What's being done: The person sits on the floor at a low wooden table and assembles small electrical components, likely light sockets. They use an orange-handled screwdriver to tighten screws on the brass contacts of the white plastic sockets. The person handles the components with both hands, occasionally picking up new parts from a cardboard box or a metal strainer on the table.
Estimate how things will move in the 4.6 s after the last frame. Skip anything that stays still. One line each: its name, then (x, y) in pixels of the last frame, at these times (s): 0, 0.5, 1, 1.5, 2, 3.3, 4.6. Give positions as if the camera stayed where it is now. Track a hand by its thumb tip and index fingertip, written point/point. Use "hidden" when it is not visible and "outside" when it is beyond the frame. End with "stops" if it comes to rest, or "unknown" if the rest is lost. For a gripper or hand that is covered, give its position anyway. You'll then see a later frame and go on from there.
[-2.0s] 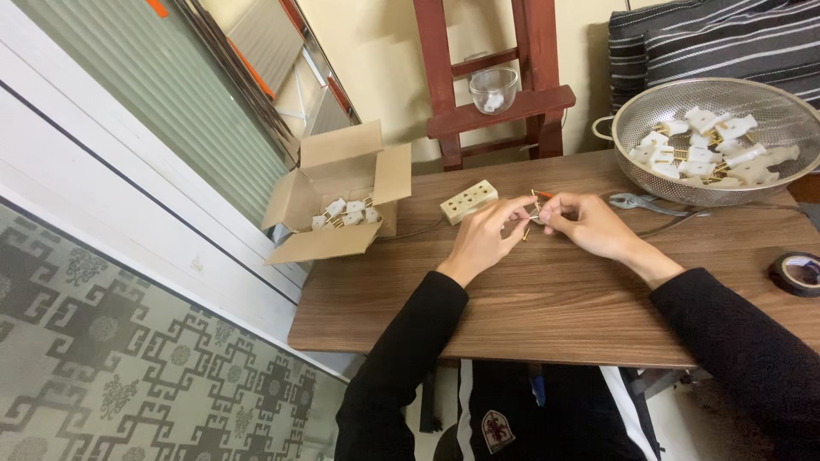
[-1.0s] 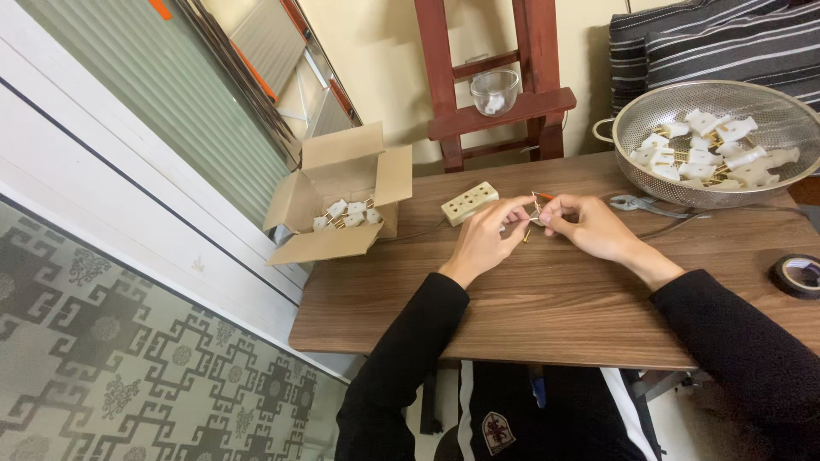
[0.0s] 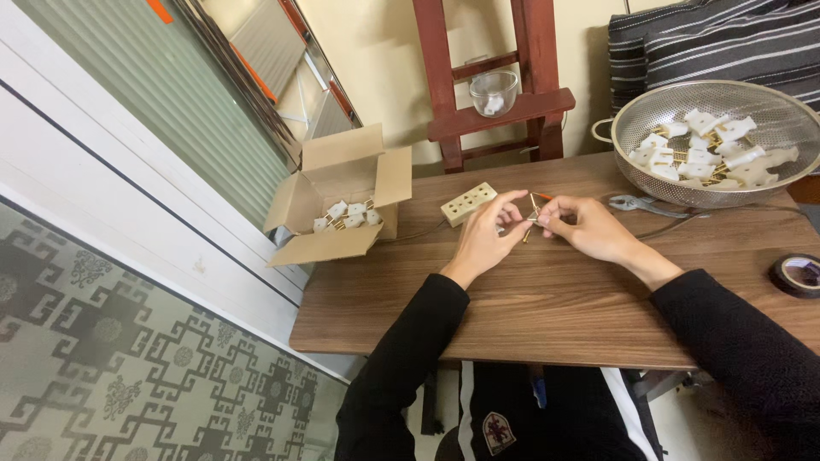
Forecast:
brass plug pin: (533, 204) (534, 205) (533, 205) (532, 206) (532, 207) (576, 164) (537, 217)
dark electrical cord: (661, 230) (662, 231) (661, 230) (661, 231) (661, 231) (683, 223) (666, 237)
left hand: (527, 227)/(525, 193) (527, 223)/(530, 218) (527, 224)/(529, 220) (527, 226)/(528, 223) (527, 226)/(528, 223) (488, 196)/(492, 192) (526, 219)/(525, 216)
right hand: (543, 224)/(538, 225) (543, 225)/(538, 225) (544, 226)/(538, 226) (543, 226)/(539, 227) (543, 226)/(539, 228) (574, 182)/(571, 182) (547, 235)/(547, 231)

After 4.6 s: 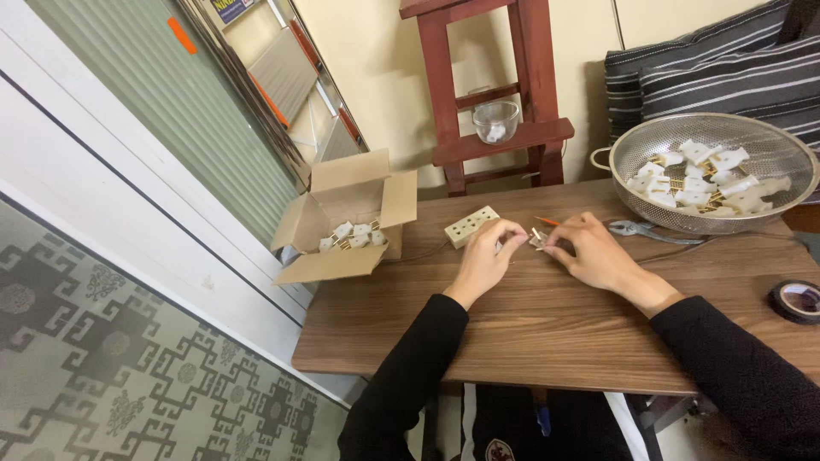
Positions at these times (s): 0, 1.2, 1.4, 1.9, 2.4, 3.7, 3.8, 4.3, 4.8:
orange screwdriver: (552, 223) (552, 223) (552, 223) (552, 223) (552, 223) (552, 223) (552, 223) (572, 235) (573, 236)
brass plug pin: (537, 236) (526, 256) stops
brass plug pin: hidden (527, 241) (528, 241) (532, 243) (532, 242) (522, 235) (522, 235) (518, 232) (514, 229)
right hand: (547, 253)/(547, 249) (536, 254)/(535, 250) (534, 256)/(535, 252) (538, 251)/(540, 250) (540, 250)/(540, 248) (582, 228)/(584, 225) (588, 231)/(589, 228) (582, 237)/(588, 232) (578, 237)/(585, 229)

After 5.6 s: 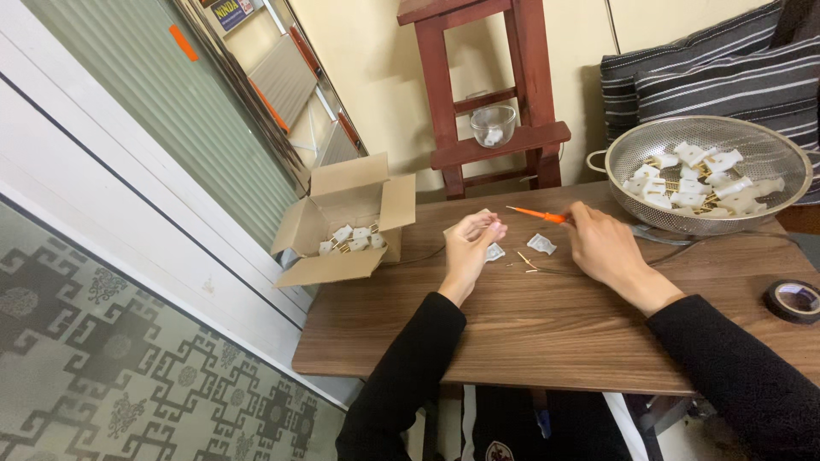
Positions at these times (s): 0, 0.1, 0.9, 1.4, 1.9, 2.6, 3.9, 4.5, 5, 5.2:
right hand: (567, 226)/(570, 220) (565, 228)/(566, 221) (556, 235)/(557, 226) (552, 232)/(551, 226) (556, 222)/(543, 222) (551, 226)/(544, 220) (554, 223)/(543, 223) (547, 229)/(543, 218) (553, 224)/(553, 209) (558, 223)/(555, 205)

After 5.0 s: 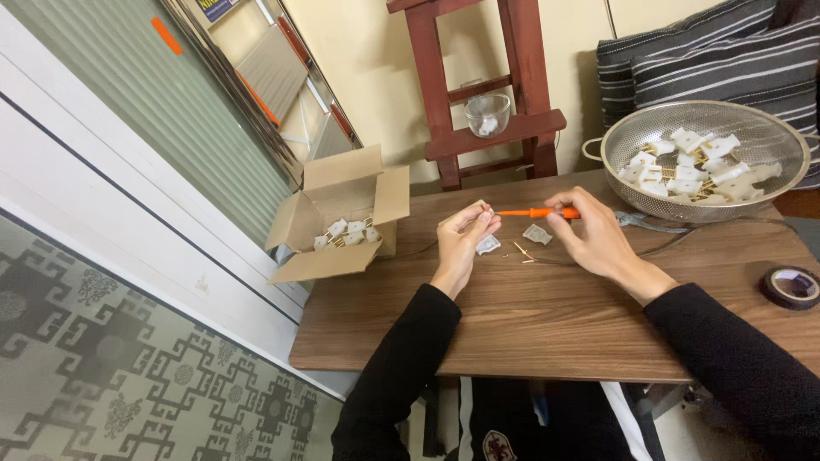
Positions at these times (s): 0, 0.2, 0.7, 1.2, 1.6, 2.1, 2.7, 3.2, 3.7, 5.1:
right hand: (549, 215)/(548, 200) (553, 214)/(550, 196) (556, 213)/(564, 195) (556, 216)/(557, 197) (555, 215)/(549, 205) (552, 221)/(546, 213) (548, 216)/(547, 226) (545, 219)/(544, 214) (541, 225)/(539, 210) (549, 216)/(548, 210)

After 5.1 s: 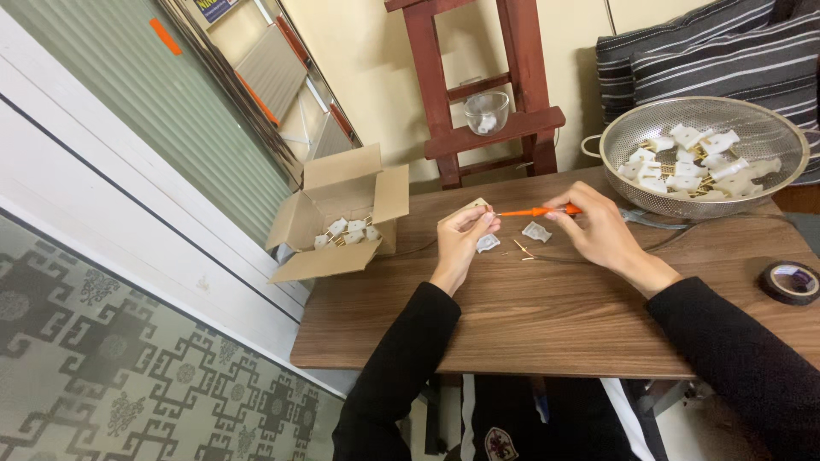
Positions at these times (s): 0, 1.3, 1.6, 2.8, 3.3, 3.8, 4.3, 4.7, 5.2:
brass plug pin: (520, 246) (520, 246) (520, 242) (528, 213) (528, 215) (532, 217) (534, 216) (532, 217) (529, 224)
brass plug pin: (493, 215) (491, 207) (497, 210) (520, 223) (520, 226) stops
left hand: (491, 214)/(487, 206) (494, 210)/(488, 197) (502, 214)/(498, 202) (520, 226)/(518, 217) stops
right hand: (548, 214)/(547, 208) (537, 253)/(537, 242) (532, 254)/(533, 247) (538, 226)/(540, 222) (535, 234)/(540, 227) (534, 234)/(537, 229) stops

